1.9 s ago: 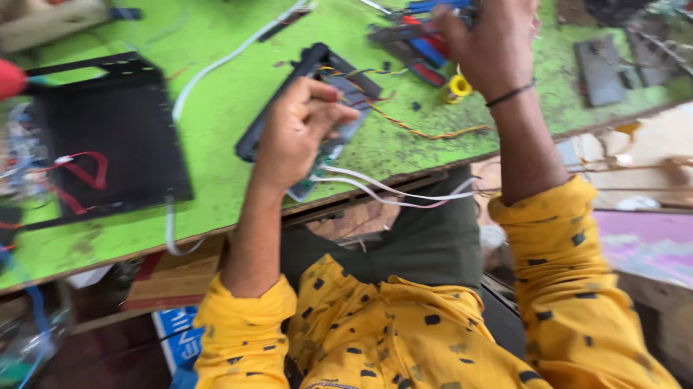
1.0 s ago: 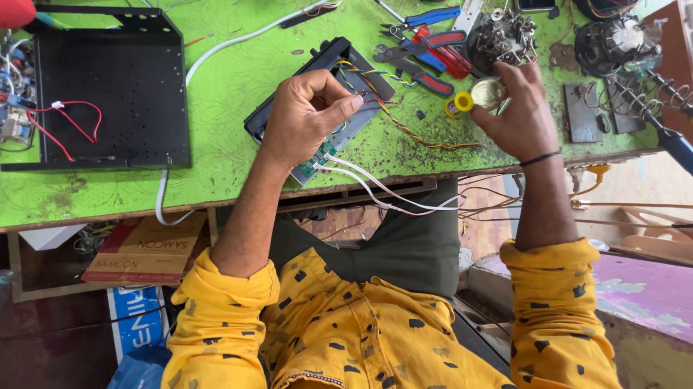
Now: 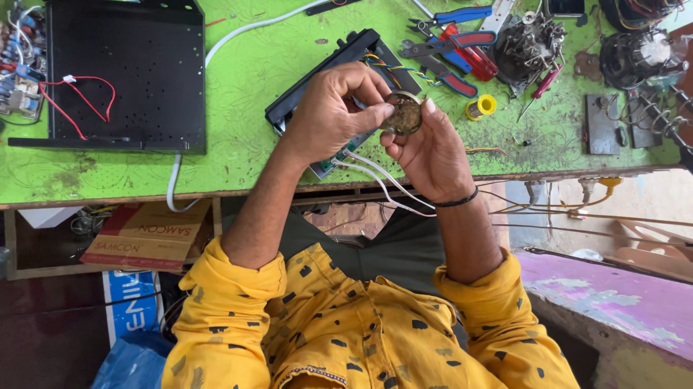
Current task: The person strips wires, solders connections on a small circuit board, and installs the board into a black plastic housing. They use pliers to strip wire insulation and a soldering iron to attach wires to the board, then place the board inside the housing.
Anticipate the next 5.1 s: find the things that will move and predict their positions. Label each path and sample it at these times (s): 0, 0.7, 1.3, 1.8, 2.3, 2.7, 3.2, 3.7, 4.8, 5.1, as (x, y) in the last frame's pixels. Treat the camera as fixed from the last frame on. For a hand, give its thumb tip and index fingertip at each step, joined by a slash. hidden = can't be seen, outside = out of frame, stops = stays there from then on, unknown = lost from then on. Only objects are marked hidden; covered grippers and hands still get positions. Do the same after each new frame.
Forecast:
round metal flux tin: (402, 113) (397, 116) (399, 112) (399, 111) (397, 113) (405, 105) (402, 106) (427, 100) (509, 113) (509, 113)
small green circuit board with white cables: (331, 161) (331, 161) (331, 161) (331, 161) (331, 161) (331, 161) (331, 161) (331, 161) (342, 152) (397, 123)
left hand: (388, 111)/(375, 112) (384, 107)/(374, 107) (385, 109)/(372, 111) (386, 107)/(373, 109) (387, 105)/(373, 107) (388, 101)/(376, 109) (387, 102)/(373, 109) (388, 103)/(375, 111) (334, 78)/(329, 74) (343, 82)/(337, 77)
right hand: (435, 100)/(396, 99) (430, 103)/(394, 103) (432, 98)/(394, 99) (431, 97)/(394, 98) (428, 101)/(394, 100) (434, 102)/(409, 95) (429, 105)/(409, 98) (465, 102)/(435, 93) (368, 168)/(368, 152) (412, 139)/(395, 133)

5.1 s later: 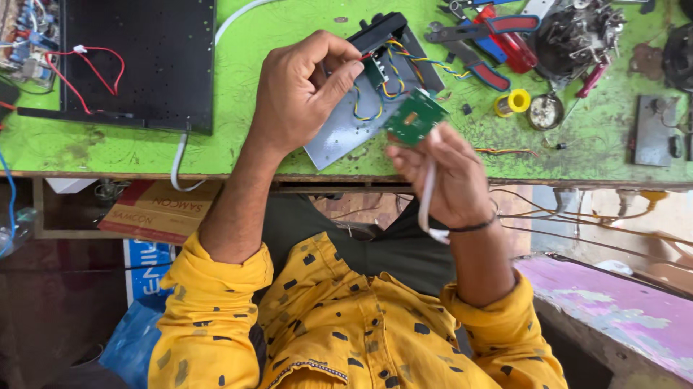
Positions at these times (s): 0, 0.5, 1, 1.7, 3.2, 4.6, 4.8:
small green circuit board with white cables: (416, 117) (365, 121) (365, 121) (403, 126) (375, 112) stops
thin red and black wire: (366, 56) (371, 66) (372, 65) hidden (325, 112) (319, 107) (321, 106)
left hand: (361, 68)/(354, 62) (365, 77)/(359, 68) (366, 74)/(361, 69) (375, 92)/(371, 84) (348, 111)/(337, 112) stops
right hand: (432, 135)/(414, 126) (389, 136)/(368, 128) (391, 135)/(372, 127) (395, 153)/(403, 135) (358, 132)/(391, 116) (383, 137)/(398, 112) (360, 120)/(363, 91)

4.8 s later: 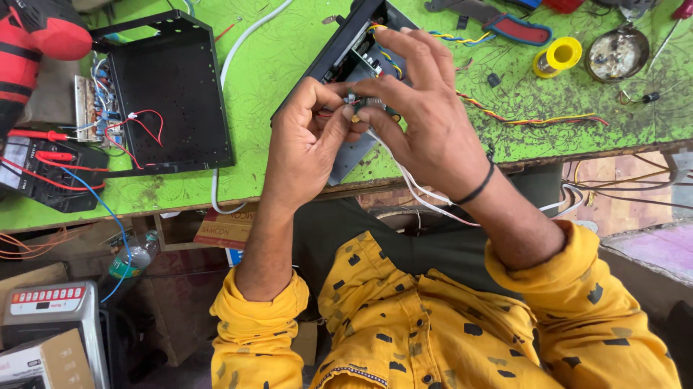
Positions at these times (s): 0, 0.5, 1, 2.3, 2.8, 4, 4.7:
blue-handled soldering iron: hidden hidden hidden outside outside outside (665, 54)
right hand: (367, 118)/(360, 87) (403, 99)/(409, 88) (369, 111)/(362, 89) outside outside (657, 85)/(654, 67) (590, 92)/(600, 76)

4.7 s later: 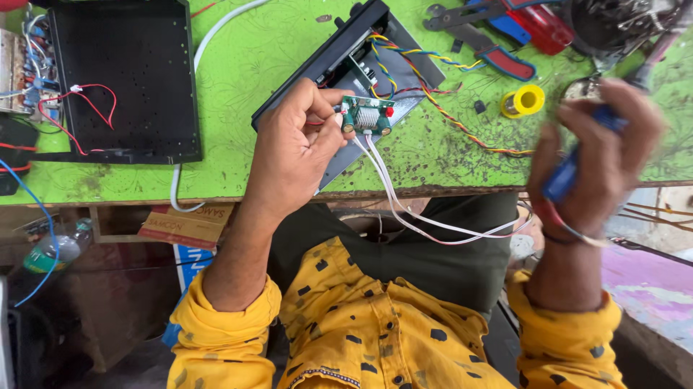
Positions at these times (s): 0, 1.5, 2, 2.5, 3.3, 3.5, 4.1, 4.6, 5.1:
small green circuit board with white cables: (367, 116) (349, 123) (348, 124) (346, 122) (351, 122) stops
blue-handled soldering iron: (619, 106) hidden hidden (655, 238) (604, 221) (608, 222) (614, 219) (600, 219) (480, 181)
thin red and black wire: (315, 122) (297, 136) (297, 136) (294, 137) (301, 134) (303, 134) stops
left hand: (341, 120)/(327, 121) (326, 126)/(312, 135) (327, 124)/(311, 132) (319, 128)/(310, 128) (330, 121)/(317, 126) (332, 121)/(317, 125) (335, 121)/(320, 126) (333, 127)/(317, 128) (331, 128)/(315, 133)

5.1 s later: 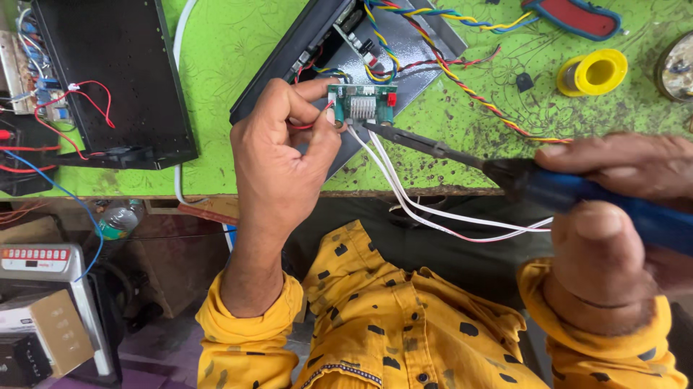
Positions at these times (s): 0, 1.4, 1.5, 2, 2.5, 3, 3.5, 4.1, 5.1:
small green circuit board with white cables: (362, 105) (362, 108) (362, 108) (363, 107) (361, 107) (361, 108) (361, 108) (361, 108) (409, 116)
blue-handled soldering iron: (520, 178) (532, 171) (535, 171) (494, 161) (482, 158) (476, 156) (483, 165) (502, 186) (577, 80)
thin red and black wire: (302, 126) (300, 131) (300, 131) (299, 132) (298, 132) (299, 133) (298, 133) (298, 133) (331, 84)
left hand: (331, 112)/(311, 121) (330, 118)/(313, 126) (331, 119)/(313, 125) (330, 117)/(313, 125) (327, 119)/(310, 127) (329, 120)/(312, 128) (330, 119)/(313, 128) (329, 120)/(312, 128) (340, 153)/(341, 142)
right hand: (604, 203)/(608, 176) (629, 227)/(581, 176) (635, 225)/(581, 172) (566, 211)/(553, 163) (535, 204)/(539, 156) (515, 196)/(533, 148) (506, 210)/(531, 157) (494, 232)/(535, 180) (448, 124)/(443, 129)

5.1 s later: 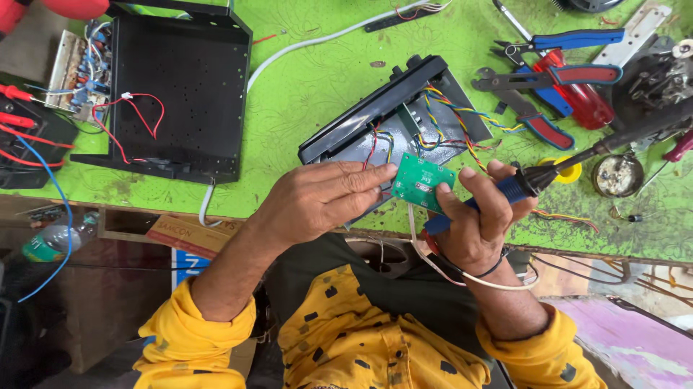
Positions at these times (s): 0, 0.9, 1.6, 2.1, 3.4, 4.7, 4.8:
small green circuit board with white cables: (422, 182) (408, 154) (405, 159) stops
blue-handled soldering iron: (538, 177) (519, 116) (515, 142) (542, 269) (493, 236) stops
thin red and black wire: (374, 146) (355, 158) (352, 162) (352, 166) (358, 167) stops
left hand: (369, 201)/(373, 192) (381, 161)/(367, 158) (378, 156)/(365, 156) (376, 160)/(359, 158) (380, 161)/(365, 159) stops
right hand: (442, 193)/(441, 196) (406, 180)/(437, 135) (414, 196)/(439, 155) (567, 290)/(567, 280) (506, 257)/(521, 241) (517, 270)/(534, 249) (512, 268)/(530, 247)

